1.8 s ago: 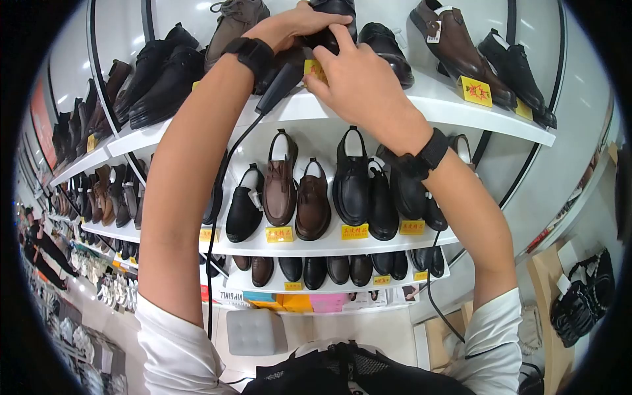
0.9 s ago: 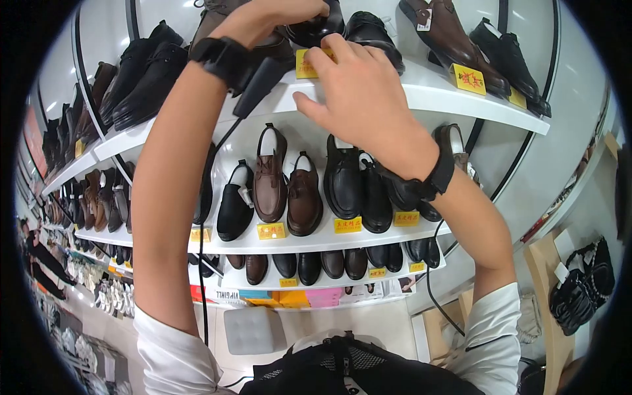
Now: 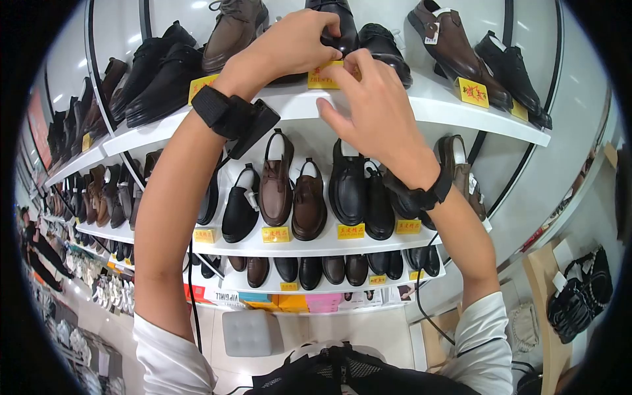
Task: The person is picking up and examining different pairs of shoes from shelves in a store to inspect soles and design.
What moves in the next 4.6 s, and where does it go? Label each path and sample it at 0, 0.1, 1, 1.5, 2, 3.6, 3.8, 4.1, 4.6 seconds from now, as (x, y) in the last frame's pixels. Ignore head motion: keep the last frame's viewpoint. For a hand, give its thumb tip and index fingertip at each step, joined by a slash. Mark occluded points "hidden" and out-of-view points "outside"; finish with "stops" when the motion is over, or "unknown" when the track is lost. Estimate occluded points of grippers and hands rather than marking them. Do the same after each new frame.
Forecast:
left hand: (341, 52)/(336, 29) (331, 46)/(329, 29) (290, 344)/(288, 341) outside (233, 392)/(235, 393) (136, 308)/(140, 310) (131, 319)/(135, 323) (118, 323)/(118, 326) (113, 321)/(116, 325)
right hand: (331, 101)/(336, 79) (329, 110)/(332, 81) (339, 133)/(338, 92) (339, 125)/(350, 96) (301, 248)/(306, 234) (200, 387)/(203, 388) outside/(208, 394) (170, 333)/(174, 333) (153, 343)/(157, 345)

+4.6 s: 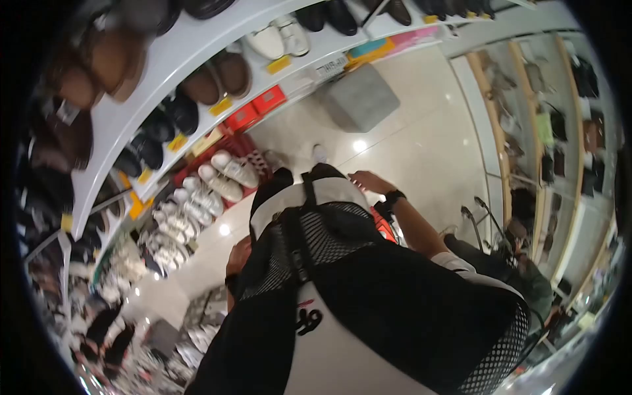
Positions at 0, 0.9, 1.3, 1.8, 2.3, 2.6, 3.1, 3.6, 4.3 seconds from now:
brown lace-up shoe with white tag: (232, 73) (232, 73) (232, 73) (232, 73) (232, 73) (232, 73) (238, 84) (257, 78) (344, 107)
brown lace-up shoe: (201, 85) (201, 85) (201, 85) (201, 85) (201, 85) (201, 85) (214, 97) (211, 93) (242, 71)
left hand: (256, 243)/(261, 243) (229, 210)/(234, 208) (176, 164)/(177, 161) (153, 138)/(159, 137) (191, 111)/(190, 108) (205, 88)/(191, 84) (218, 78)/(205, 74) (212, 77)/(194, 74) (252, 62)/(218, 68)
right hand: (351, 180)/(349, 179) (323, 156)/(333, 162) (291, 70)/(296, 79) (296, 10)/(293, 21) (240, 63)/(243, 70) (240, 70)/(257, 70) (234, 78)/(242, 76) (270, 90)/(272, 81) (360, 158)/(365, 136)

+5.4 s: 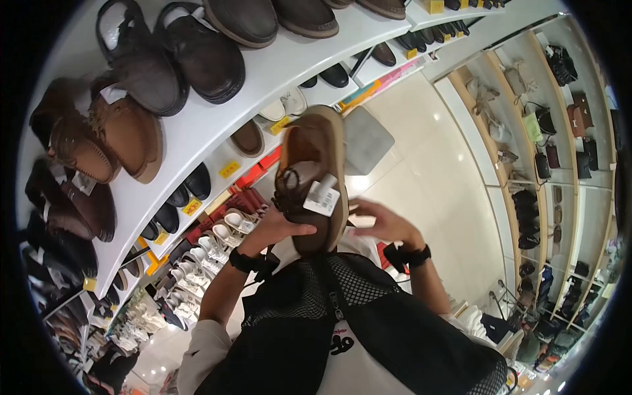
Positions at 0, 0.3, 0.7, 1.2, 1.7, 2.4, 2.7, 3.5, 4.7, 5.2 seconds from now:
brown lace-up shoe with white tag: (310, 180) (300, 215) (207, 241) (205, 271) (220, 271) (202, 275) (195, 293) (192, 293) (247, 220) (190, 223)
left hand: (316, 225)/(314, 194) (285, 230)/(282, 193) (156, 249)/(175, 204) (154, 270)/(166, 224) (159, 262)/(170, 233) (169, 265)/(163, 243) (172, 263)/(159, 235) (177, 254)/(138, 226) (233, 310)/(213, 231) (271, 269)/(223, 201)
right hand: (348, 239)/(340, 206) (365, 145)/(338, 112) (325, 154)/(304, 127) (325, 171)/(310, 119) (323, 179)/(305, 133) (320, 163)/(309, 125) (342, 162)/(316, 120) (361, 182)/(344, 118) (327, 171)/(287, 154) (284, 204)/(268, 142)

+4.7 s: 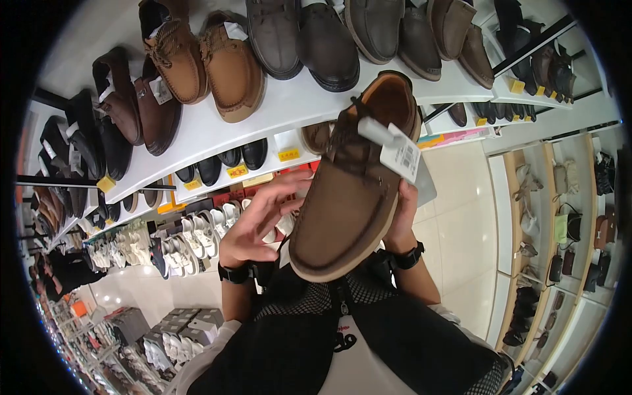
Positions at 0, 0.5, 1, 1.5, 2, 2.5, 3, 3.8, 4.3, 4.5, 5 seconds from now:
brown lace-up shoe with white tag: (355, 178) (330, 149) (328, 137) (327, 139) (328, 139) (331, 140) (334, 144) (341, 187) (335, 163) (322, 170) (318, 184)
left hand: (275, 260)/(296, 183) (319, 243)/(304, 167) (330, 213)/(290, 149) (330, 221)/(289, 148) (332, 219)/(292, 150) (332, 223)/(294, 152) (331, 229)/(299, 158) (239, 183)/(283, 174) (203, 186)/(232, 157) (192, 191)/(223, 167) (199, 181)/(224, 167)
right hand: (401, 182)/(375, 157) (366, 189)/(366, 140) (336, 205)/(357, 140) unknown

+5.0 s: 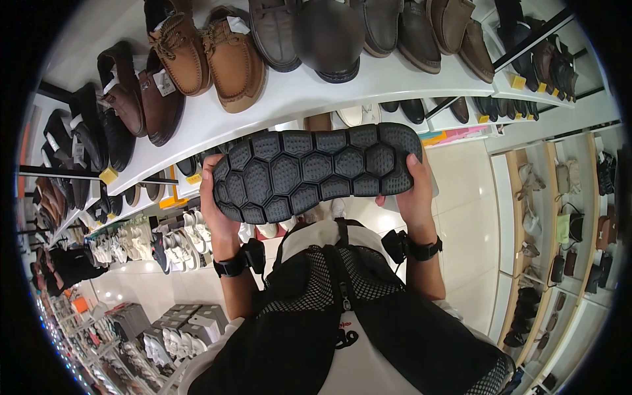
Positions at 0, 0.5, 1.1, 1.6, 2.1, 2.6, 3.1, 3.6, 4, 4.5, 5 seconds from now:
brown lace-up shoe with white tag: (317, 171) (316, 175) (314, 163) (313, 167) (346, 174) (393, 145) (409, 167) (402, 157) (340, 131) (310, 126) (311, 127)
brown lace-up shoe: (318, 122) (318, 122) (318, 122) (318, 122) (318, 122) (318, 122) (326, 132) (324, 140) (280, 168) (264, 201) (264, 194)
left hand: (199, 168)/(225, 155) (232, 186)/(220, 153) (253, 196)/(224, 163) (253, 167)/(256, 154) (309, 210)/(313, 186) (340, 190)/(343, 164) (337, 113)/(326, 103) (330, 129)/(306, 112) (293, 177)/(267, 164) (279, 211)/(257, 204) (278, 206)/(258, 193)
right hand: (413, 150)/(394, 134) (387, 168)/(399, 125) (391, 178)/(417, 128) (425, 175)/(416, 129) (402, 149)/(380, 135) (360, 193)/(385, 165) (380, 210)/(406, 188) (380, 204)/(407, 180) (338, 155)/(345, 138) (318, 117)/(319, 115) (325, 115)/(327, 113)

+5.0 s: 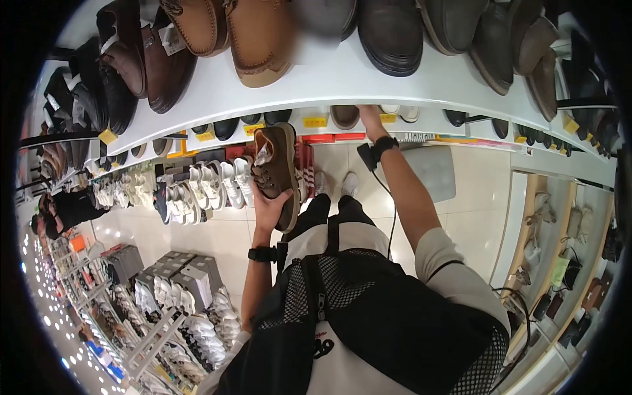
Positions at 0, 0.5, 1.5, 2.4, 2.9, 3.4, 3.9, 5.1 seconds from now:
brown lace-up shoe: (276, 176) (364, 174) (343, 194) (336, 162) (350, 160) (361, 155) (348, 190) (362, 183)
left hand: (290, 189)/(270, 170) (362, 199)/(351, 154) (326, 214)/(324, 152) (308, 215)/(290, 117) (312, 199)/(317, 108) (344, 210)/(331, 116) (226, 142)/(256, 99) (249, 178)/(218, 118)
right hand: (359, 94)/(363, 91) (374, 181)/(381, 157) (341, 245)/(374, 171) (325, 257)/(377, 167) (332, 258)/(396, 172) (349, 253)/(416, 179) (474, 242)/(423, 171) (494, 220)/(473, 175)

